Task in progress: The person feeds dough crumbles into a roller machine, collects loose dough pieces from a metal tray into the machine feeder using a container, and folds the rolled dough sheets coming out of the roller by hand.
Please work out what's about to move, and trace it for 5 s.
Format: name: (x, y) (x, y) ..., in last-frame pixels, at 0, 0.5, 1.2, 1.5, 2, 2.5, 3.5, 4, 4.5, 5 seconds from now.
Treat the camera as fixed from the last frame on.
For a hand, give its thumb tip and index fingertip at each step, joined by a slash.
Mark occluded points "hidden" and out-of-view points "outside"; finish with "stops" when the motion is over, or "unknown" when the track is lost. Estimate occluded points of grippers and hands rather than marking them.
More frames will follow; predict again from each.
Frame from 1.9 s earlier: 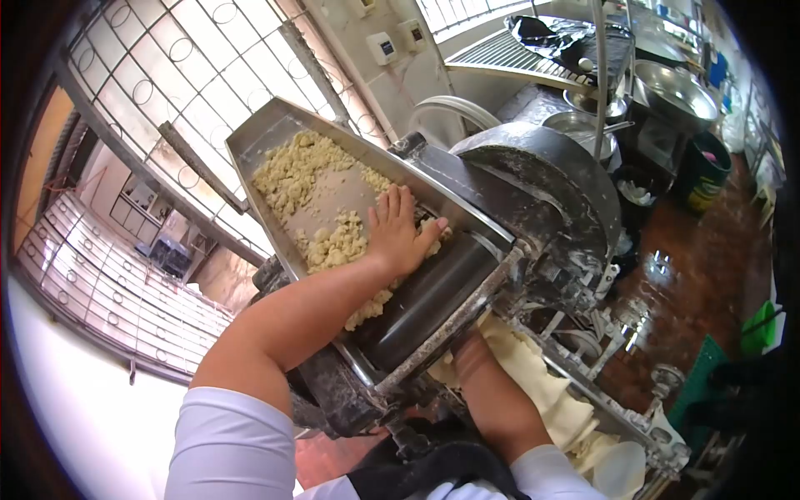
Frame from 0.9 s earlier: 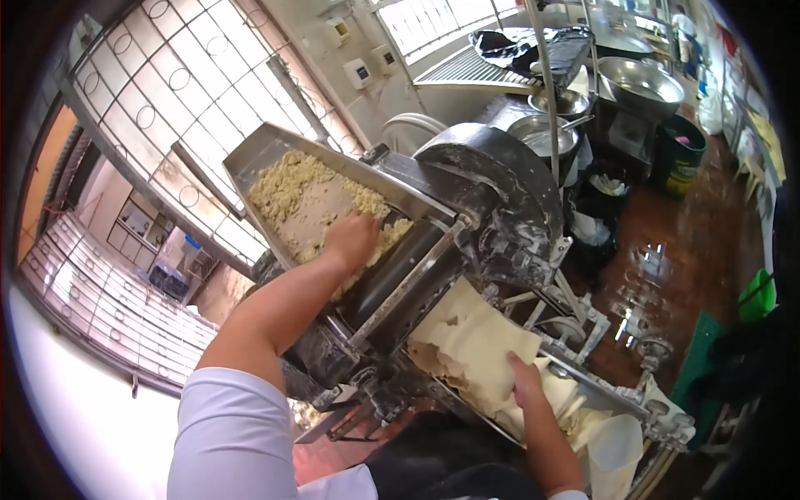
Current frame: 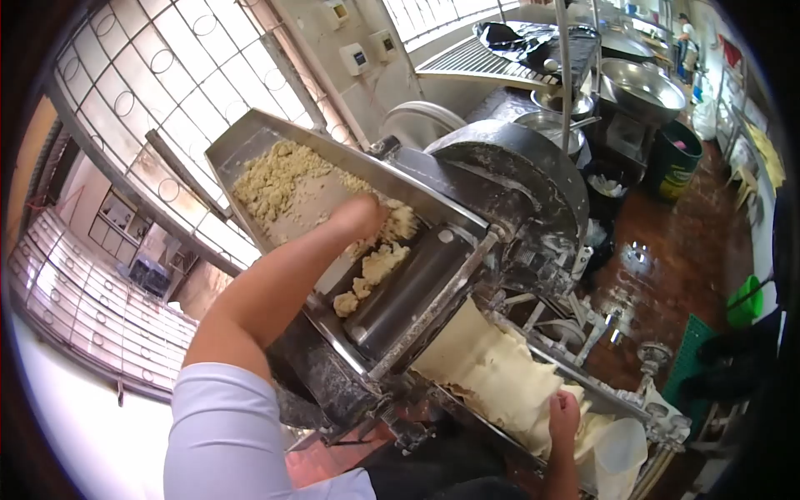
pile of dough crumbles: (300, 194) (295, 193) (280, 177) stops
rolled dough sheet: (500, 375) (503, 377) (501, 368) (521, 383) (519, 384) (491, 369) (510, 388) stops
left hand: (378, 204)/(370, 206) (375, 240)/(361, 246) (355, 225)/(337, 234) (341, 277)/(330, 280) (372, 241)/(356, 260) (358, 242)/(339, 245) (319, 218)/(302, 201) (314, 220)/(297, 202) (310, 222)/(300, 204) (278, 223)/(272, 214)
right hand: (553, 398)/(555, 395) (485, 344)/(481, 344) (443, 275)/(410, 268) (459, 302)/(433, 301) (464, 314)/(443, 314) (501, 368)/(499, 362) (546, 406)/(542, 409) (547, 405)/(542, 407) (546, 405)/(542, 406) (559, 389)/(553, 390)

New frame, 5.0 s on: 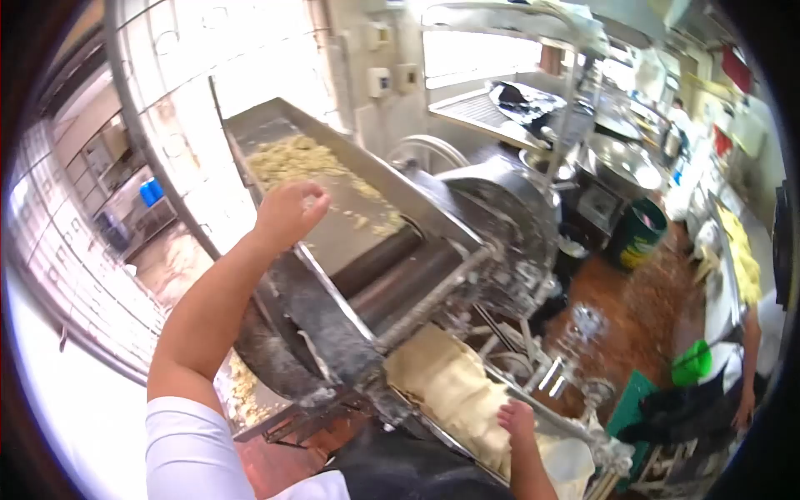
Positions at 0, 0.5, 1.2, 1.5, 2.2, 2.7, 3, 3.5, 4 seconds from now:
pile of dough crumbles: (294, 162) (294, 162) (298, 167) (315, 180) (306, 177) (311, 183) (316, 184) stops
left hand: (322, 199)/(313, 192) (243, 124)/(244, 128) (286, 151)/(279, 158) (304, 133)/(301, 136) (303, 164)/(295, 169) (315, 152)/(319, 159) (301, 167)/(299, 170) (251, 109)/(260, 108) (213, 129)/(223, 115)
right hand: (514, 401)/(508, 402) (355, 344)/(378, 331) (312, 324)/(331, 312) (313, 323)/(333, 312) (315, 324)/(331, 312) (316, 324)/(331, 309) (318, 328)/(333, 313) (318, 329)/(335, 318) (317, 337)/(337, 324)

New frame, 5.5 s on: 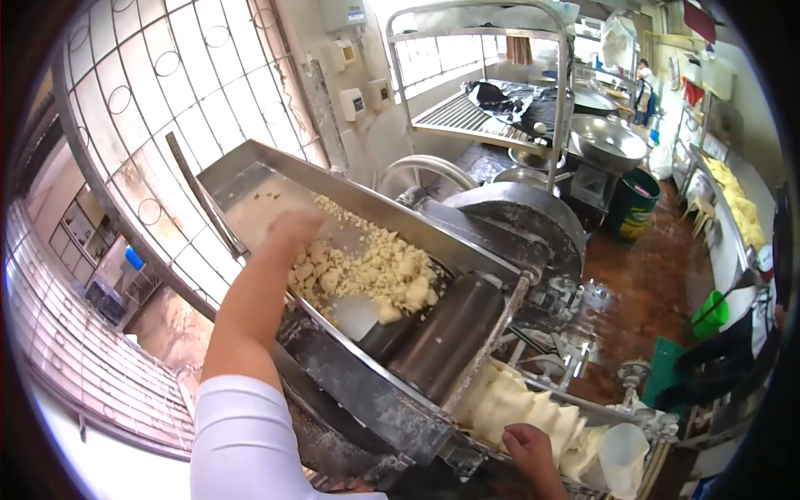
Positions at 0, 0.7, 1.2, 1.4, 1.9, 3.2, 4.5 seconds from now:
pile of dough crumbles: (372, 269) (382, 290) (413, 305) (394, 307) (392, 308) hidden hidden
rolled dough sheet: (519, 406) (519, 406) (533, 402) (530, 400) (536, 404) (523, 404) (528, 420)
left hand: (330, 222)/(318, 223) (339, 202)/(321, 198) (413, 269)/(398, 259) (344, 257)/(325, 260) (338, 237)/(331, 233) (438, 253)/(426, 275) (309, 496)/(311, 494)
right hand: (508, 436)/(510, 433) (526, 428)/(523, 427) (457, 325)/(428, 325) (461, 324)/(433, 319) (476, 334)/(448, 328) (497, 349)/(467, 348) (574, 435)/(572, 440)

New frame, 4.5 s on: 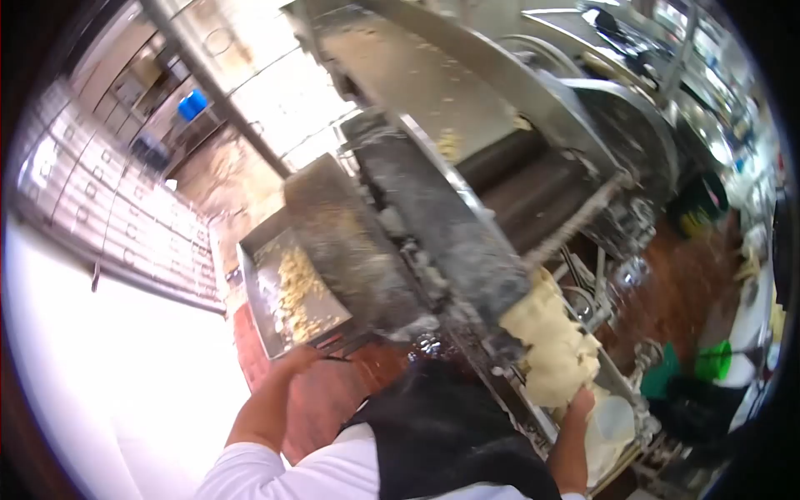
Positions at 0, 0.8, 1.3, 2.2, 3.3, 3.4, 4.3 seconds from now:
left hand: (309, 356)/(311, 354) (336, 360)/(335, 361) (365, 419)/(363, 417) (354, 384)/(355, 386) (409, 479)/(429, 457) (392, 432)/(404, 417) (369, 378)/(366, 376)
right hand: (582, 383)/(576, 388) (533, 445)/(540, 442) (544, 480)/(542, 478) (498, 484)/(496, 489) outside/(495, 492) (497, 494)/(494, 479) (493, 459)/(493, 458)

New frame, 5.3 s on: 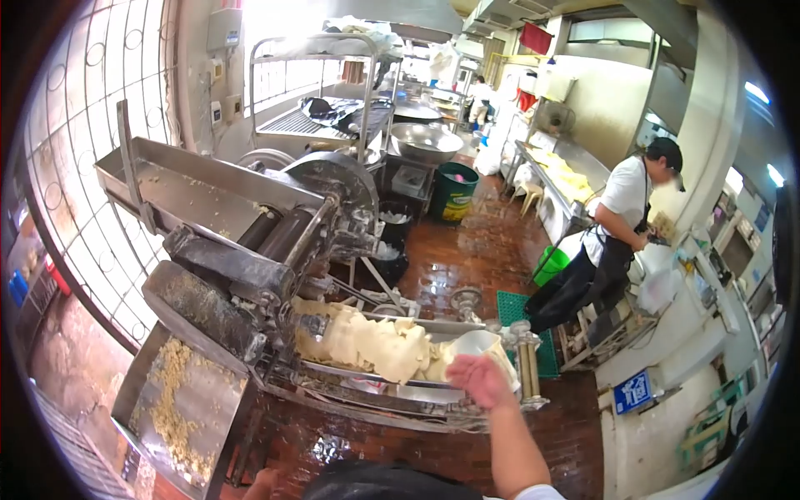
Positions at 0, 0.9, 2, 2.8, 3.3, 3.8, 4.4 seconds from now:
leftover loose dough pieces: (170, 410) (170, 410) (170, 410) (170, 410) (170, 410) (170, 410) (167, 428)
left hand: (284, 474)/(286, 474) (284, 479)/(281, 472) (283, 490)/(279, 484) outside outside (143, 469)/(153, 474) (156, 479)/(161, 477)
right hand: (483, 362)/(460, 366) (461, 459)/(463, 462) (513, 331)/(456, 349) (398, 415)/(401, 421) (253, 438)/(261, 439) (200, 363)/(204, 348) (196, 351)/(200, 348)

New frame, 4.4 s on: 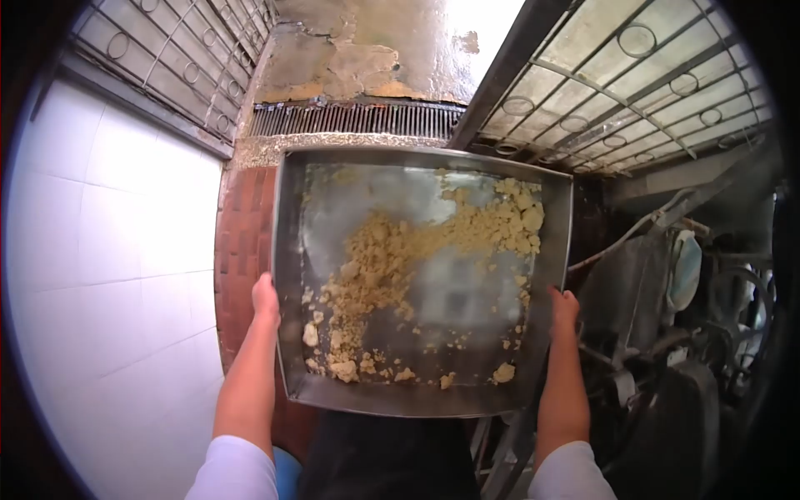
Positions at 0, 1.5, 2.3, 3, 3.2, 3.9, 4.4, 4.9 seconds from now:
leftover loose dough pieces: (381, 262) (358, 371) (358, 360) (354, 361) (358, 357) (347, 356) (360, 357) (360, 358)
left hand: (267, 277)/(278, 283) (269, 268)/(281, 274) (280, 284)/(281, 312) stops
right hand: (550, 289)/(558, 303) (553, 293)/(549, 314) (499, 316)/(520, 302) (441, 363)/(446, 369) (453, 303)/(457, 303) (392, 329)/(392, 322) (455, 347)/(461, 345) (492, 356)/(498, 362)

